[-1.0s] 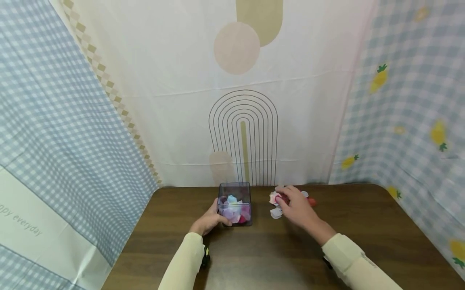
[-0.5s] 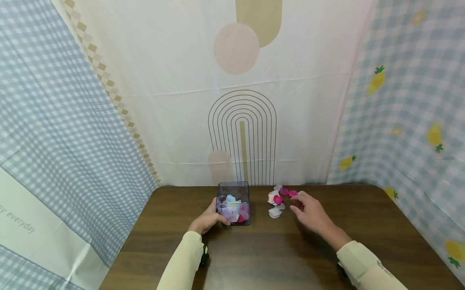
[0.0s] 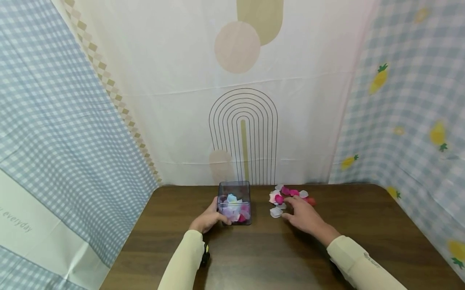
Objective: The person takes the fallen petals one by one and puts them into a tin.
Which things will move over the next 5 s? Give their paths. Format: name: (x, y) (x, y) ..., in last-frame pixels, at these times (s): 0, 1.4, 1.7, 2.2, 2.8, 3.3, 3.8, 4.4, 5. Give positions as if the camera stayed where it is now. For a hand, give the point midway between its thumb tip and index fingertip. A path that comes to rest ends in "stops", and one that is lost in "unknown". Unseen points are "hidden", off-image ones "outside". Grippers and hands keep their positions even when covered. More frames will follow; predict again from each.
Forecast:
white and magenta petal bunch: (277, 210) (281, 204) (281, 203) (280, 201) (274, 197) (260, 196) (258, 198) (249, 193) (234, 192)
right hand: (284, 208) (281, 205) (282, 205) (283, 203) (277, 198) (262, 198) (261, 200) (253, 193) (237, 192)

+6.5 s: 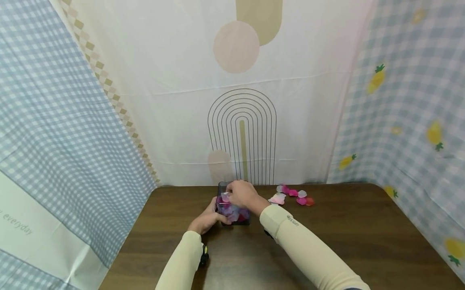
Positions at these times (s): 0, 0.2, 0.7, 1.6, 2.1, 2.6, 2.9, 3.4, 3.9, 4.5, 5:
right hand: (229, 195) (229, 195) (227, 195) (224, 192) (225, 194) (225, 194) (226, 193) (265, 188) (290, 200) (287, 202) (283, 205)

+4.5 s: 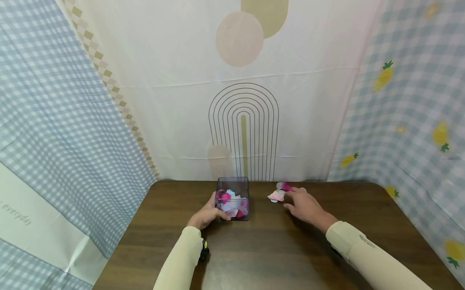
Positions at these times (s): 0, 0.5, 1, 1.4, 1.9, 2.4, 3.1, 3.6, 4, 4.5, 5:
pale pink and light blue petal bunch: (277, 196) (275, 196) (274, 197) (273, 196) (273, 196) (276, 196) (276, 186) (271, 187) (257, 184) (235, 183) (231, 186)
right hand: (286, 200) (283, 202) (282, 199) (282, 198) (283, 197) (284, 195) (283, 188) (278, 190) (264, 186) (242, 184) (237, 187)

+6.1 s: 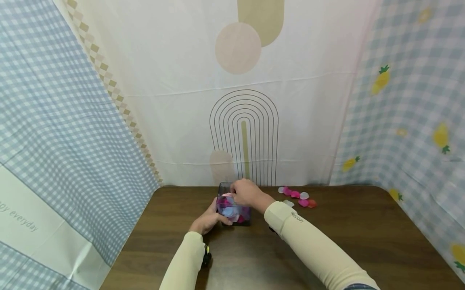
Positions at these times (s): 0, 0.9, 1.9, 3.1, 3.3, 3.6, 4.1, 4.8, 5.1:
pale pink and light blue petal bunch: (228, 198) (231, 197) (232, 200) (234, 211) stops
right hand: (234, 196) (230, 195) (230, 193) (229, 193) (230, 192) (244, 187) (298, 200) (312, 205) (311, 204)

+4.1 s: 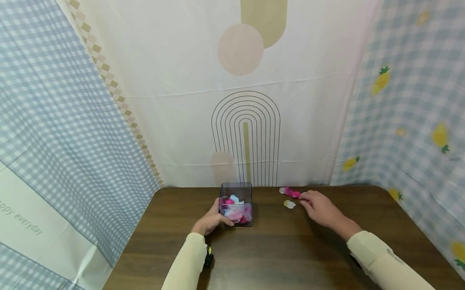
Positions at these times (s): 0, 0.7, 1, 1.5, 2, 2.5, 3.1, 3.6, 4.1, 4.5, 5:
red and magenta petal bunch: (309, 203) (309, 203) (308, 203) (307, 201) (308, 199) (310, 199) (312, 202) (291, 194) (272, 194) (263, 191) (241, 189)
right hand: (300, 200) (314, 205) (313, 204) (309, 203) (311, 202) (312, 202) (314, 204) (290, 194) (271, 196) (263, 193) (242, 191)

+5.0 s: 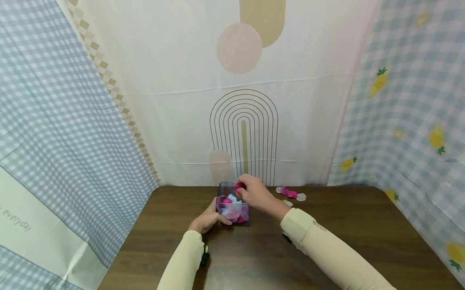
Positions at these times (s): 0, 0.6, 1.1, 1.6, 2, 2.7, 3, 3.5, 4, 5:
red and magenta petal bunch: (238, 188) (231, 195) (230, 195) (230, 196) (232, 204) (234, 208) stops
right hand: (239, 190) (234, 196) (234, 196) (234, 196) (232, 196) (230, 195) (230, 194) (230, 194) (257, 183) (300, 198)

